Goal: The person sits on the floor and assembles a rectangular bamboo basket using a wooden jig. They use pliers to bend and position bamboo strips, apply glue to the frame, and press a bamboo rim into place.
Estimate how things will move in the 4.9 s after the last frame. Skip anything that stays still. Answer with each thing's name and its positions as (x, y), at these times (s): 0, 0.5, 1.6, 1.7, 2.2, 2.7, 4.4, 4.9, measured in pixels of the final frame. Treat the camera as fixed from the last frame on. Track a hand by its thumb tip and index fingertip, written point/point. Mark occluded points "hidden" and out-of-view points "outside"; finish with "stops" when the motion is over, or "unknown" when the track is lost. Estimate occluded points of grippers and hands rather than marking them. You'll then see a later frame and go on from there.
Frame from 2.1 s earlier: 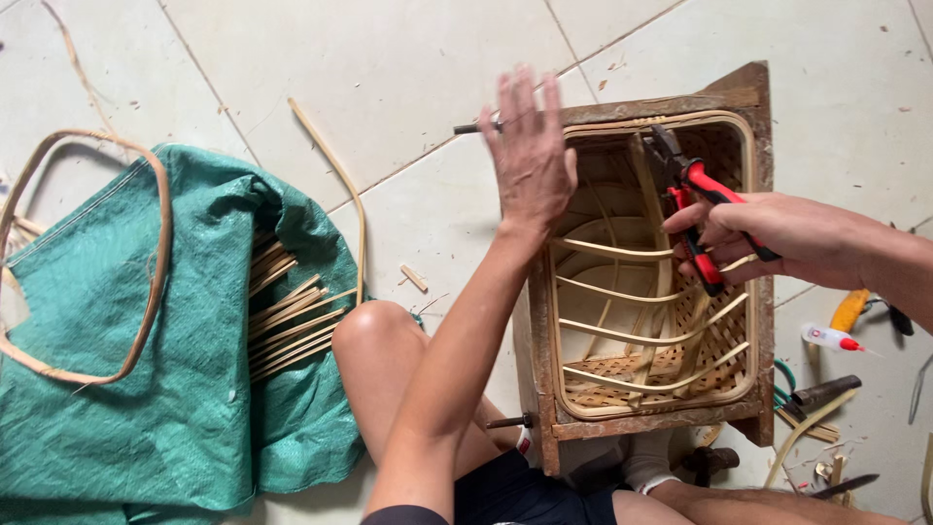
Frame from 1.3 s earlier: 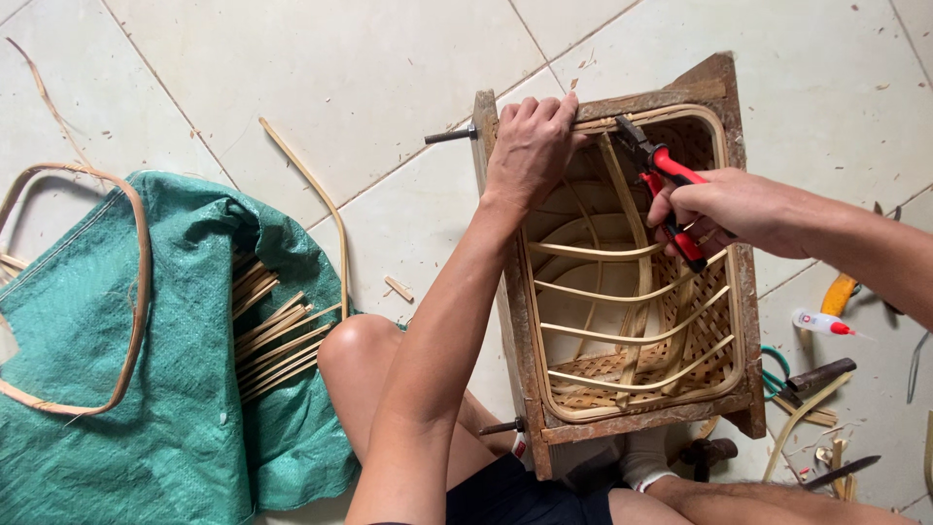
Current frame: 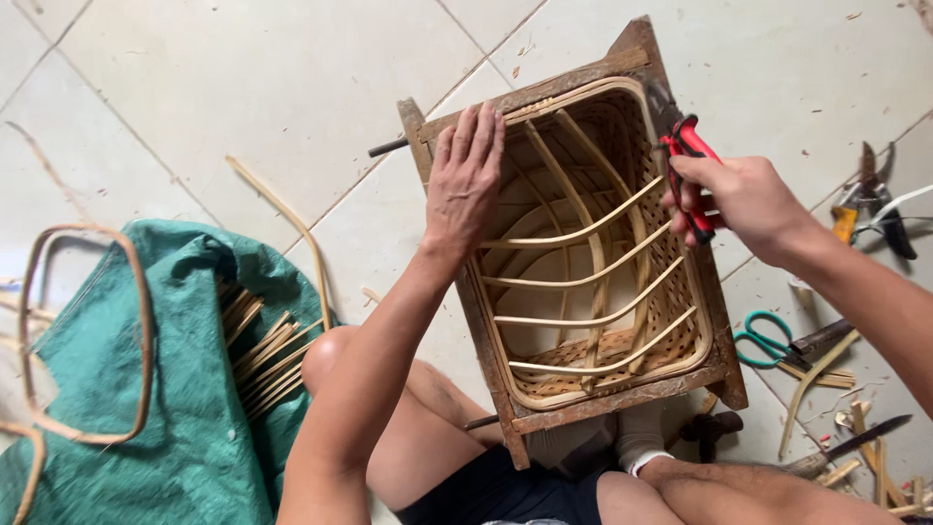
wooden jig with woven bamboo basket: (580, 245) (579, 243) (586, 254) (585, 260) (573, 241) (570, 246) (572, 250) (553, 241)
red-handled pliers: (676, 139) (577, 129) (764, 315) (771, 318) (779, 381) (747, 419) (749, 452) (749, 452)
wooden-handled knife with dark blade: (831, 455) (831, 455) (831, 455) (831, 455) (831, 455) (831, 455) hidden (559, 90)
left hand: (480, 159)/(496, 112) (450, 226)/(431, 197) (503, 379)/(484, 339) (493, 378)/(478, 343) (506, 375)/(471, 336) (494, 169)/(508, 113) (489, 143)/(483, 122) (484, 150)/(467, 130)
right hand: (680, 161)/(685, 203) (584, 168)/(587, 202) (767, 357)/(800, 318) (769, 358)/(806, 320) (760, 406)/(803, 391) (722, 415)/(772, 405) unknown

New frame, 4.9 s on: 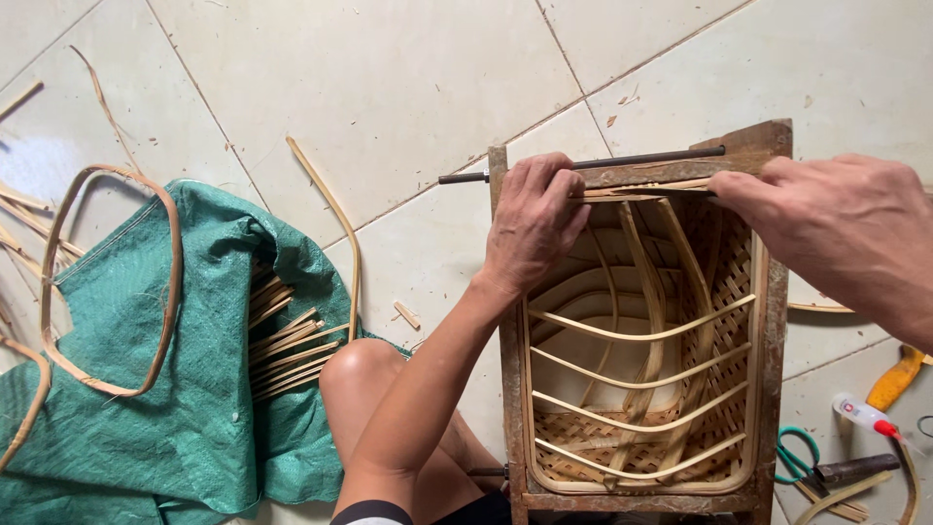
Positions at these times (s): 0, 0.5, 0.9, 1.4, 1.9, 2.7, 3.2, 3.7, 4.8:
wooden jig with woven bamboo basket: (641, 332) (634, 334) (632, 328) (627, 321) (634, 320) (633, 334) (620, 324) (604, 298) (572, 287)
wooden-handled knife with dark blade: (700, 190) (701, 187) (655, 143) (679, 135) (664, 119) (832, 295) (772, 301) stops
left hand: (585, 205)/(575, 186) (583, 206)/(580, 180) (583, 202)/(574, 176) (588, 201)/(571, 176) (587, 203)/(573, 152) (657, 203)/(639, 136) (636, 214)/(630, 151) (555, 472)/(570, 448) (489, 290)/(480, 277)
right hand: (755, 212)/(731, 185) (723, 200)/(715, 173) (691, 149)/(700, 137) (696, 149)/(724, 150) (680, 134)/(721, 113) (832, 264)/(829, 265) (789, 390)/(818, 355) (736, 428)/(737, 402) (811, 460)/(843, 454)

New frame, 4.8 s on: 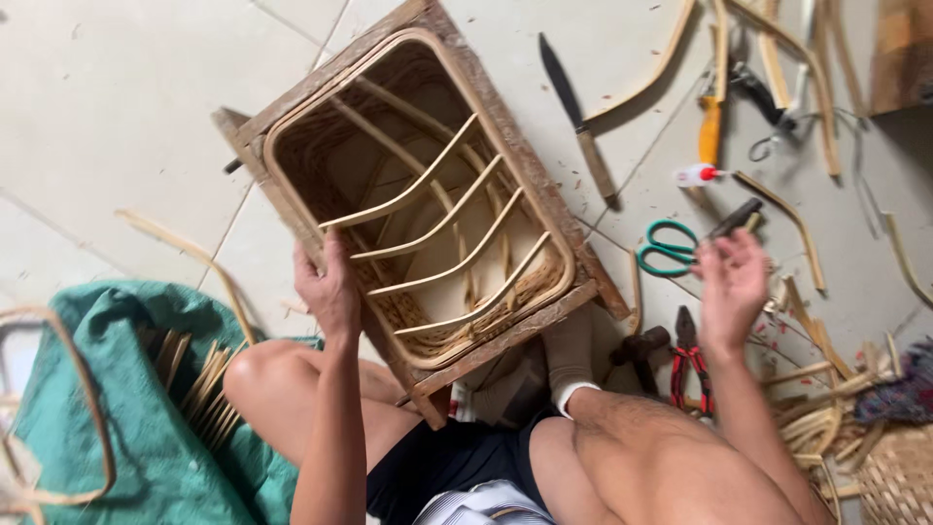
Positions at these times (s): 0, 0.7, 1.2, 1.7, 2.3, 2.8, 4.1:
wooden jig with woven bamboo basket: (423, 204) (451, 179) (457, 198) (442, 197) (446, 198) (447, 197) (446, 208)
small glue bottle with red cap: (695, 175) (544, 134) (406, 97) (320, 85) (340, 73) (369, 61) outside
left hand: (336, 241)/(332, 234) (288, 244)/(329, 215) (316, 145)/(244, 125) (314, 149)/(243, 129) stops

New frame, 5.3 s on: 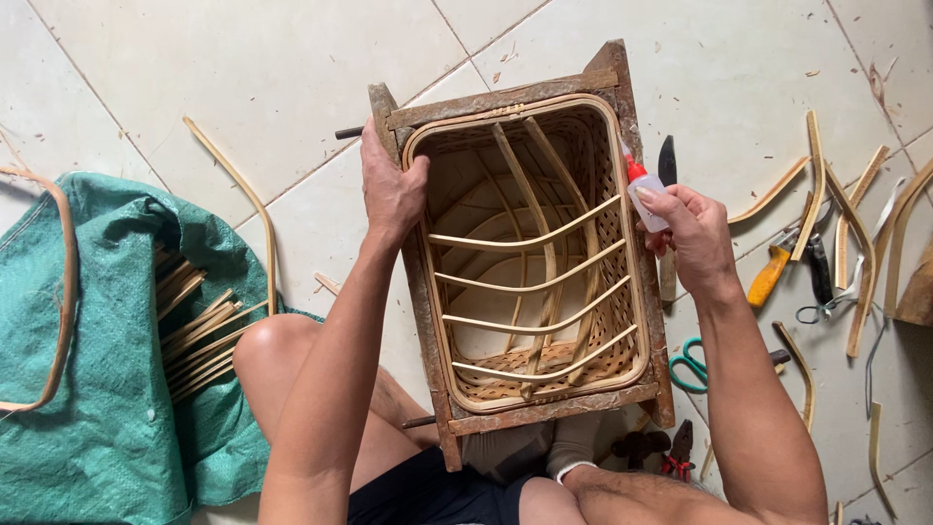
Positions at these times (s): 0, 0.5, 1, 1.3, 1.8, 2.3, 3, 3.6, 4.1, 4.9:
small glue bottle with red cap: (647, 197) (660, 243) (669, 297) (665, 301) (672, 368) (676, 419) (691, 424) (667, 399) (626, 402) (586, 406)
left hand: (420, 161)/(368, 111) (423, 155)/(374, 106) (423, 156)/(375, 105) (423, 155)/(374, 106) (422, 157)/(387, 109) (422, 157)/(386, 116) (446, 144)/(419, 116) (457, 388)/(424, 341) (448, 383)/(419, 343) (411, 378)/(415, 346)
right hand: (649, 195)/(645, 210) (662, 243)/(654, 254) (669, 294)/(661, 304) (664, 298)/(660, 311) (672, 370)/(667, 373) (677, 418)/(671, 426) (695, 441)/(702, 401) (684, 415)/(683, 387) (640, 420)/(632, 383) (601, 425)/(591, 390)

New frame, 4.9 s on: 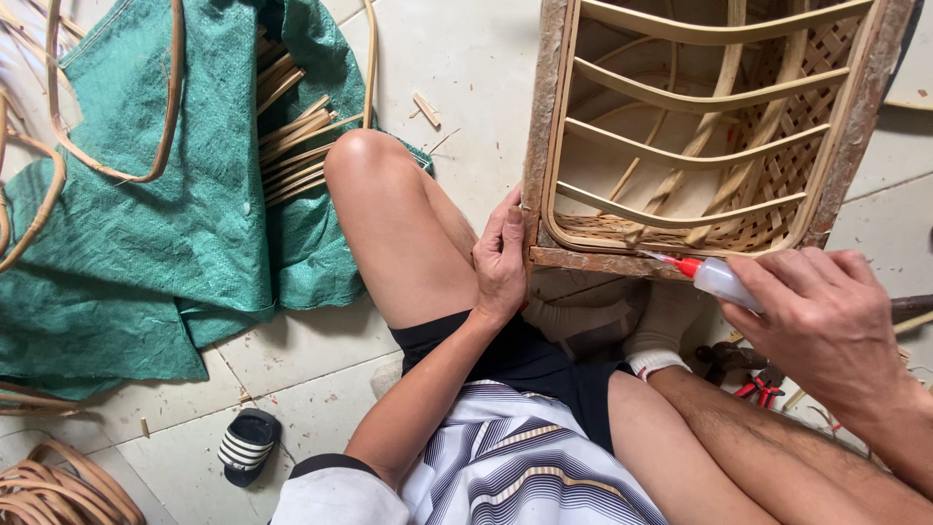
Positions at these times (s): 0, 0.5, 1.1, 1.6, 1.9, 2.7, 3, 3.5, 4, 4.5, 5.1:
wooden jig with woven bamboo basket: (700, 80) (700, 85) (699, 77) (676, 79) (675, 74) (706, 47) stops
small glue bottle with red cap: (720, 280) (680, 275) (633, 150) (568, 132) (569, 100) outside outside outside outside outside outside
right hand: (732, 305)/(737, 260) (690, 295)/(698, 256) (659, 152)/(628, 114) (602, 122)/(557, 104) (596, 76)/(555, 61) outside outside outside outside outside outside

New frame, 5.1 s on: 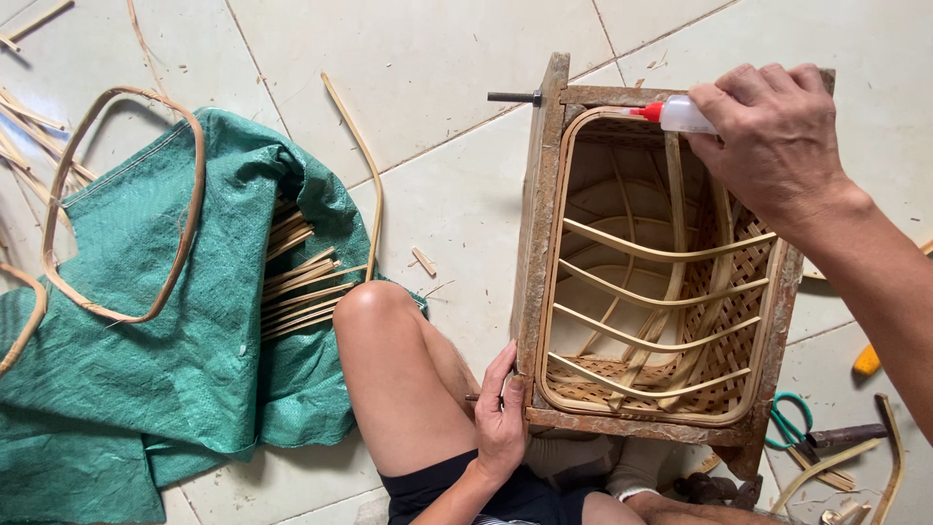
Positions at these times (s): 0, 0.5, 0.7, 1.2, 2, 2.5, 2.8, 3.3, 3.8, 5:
wooden jig with woven bamboo basket: (663, 262) (662, 263) (662, 263) (661, 267) (652, 269) (652, 264) (649, 267) stops
small glue bottle with red cap: (682, 115) (725, 123) (729, 128) (768, 138) (816, 141) (773, 131) (814, 151) (815, 203) (850, 168) (808, 260)
right hand: (692, 130)/(707, 105) (729, 139)/(746, 116) (737, 143)/(751, 120) (779, 155)/(795, 133) (818, 143)/(841, 136) (778, 141)/(798, 123) (793, 174)/(825, 143) (811, 220)/(803, 218) (838, 191)/(874, 161) (814, 263)/(793, 279)

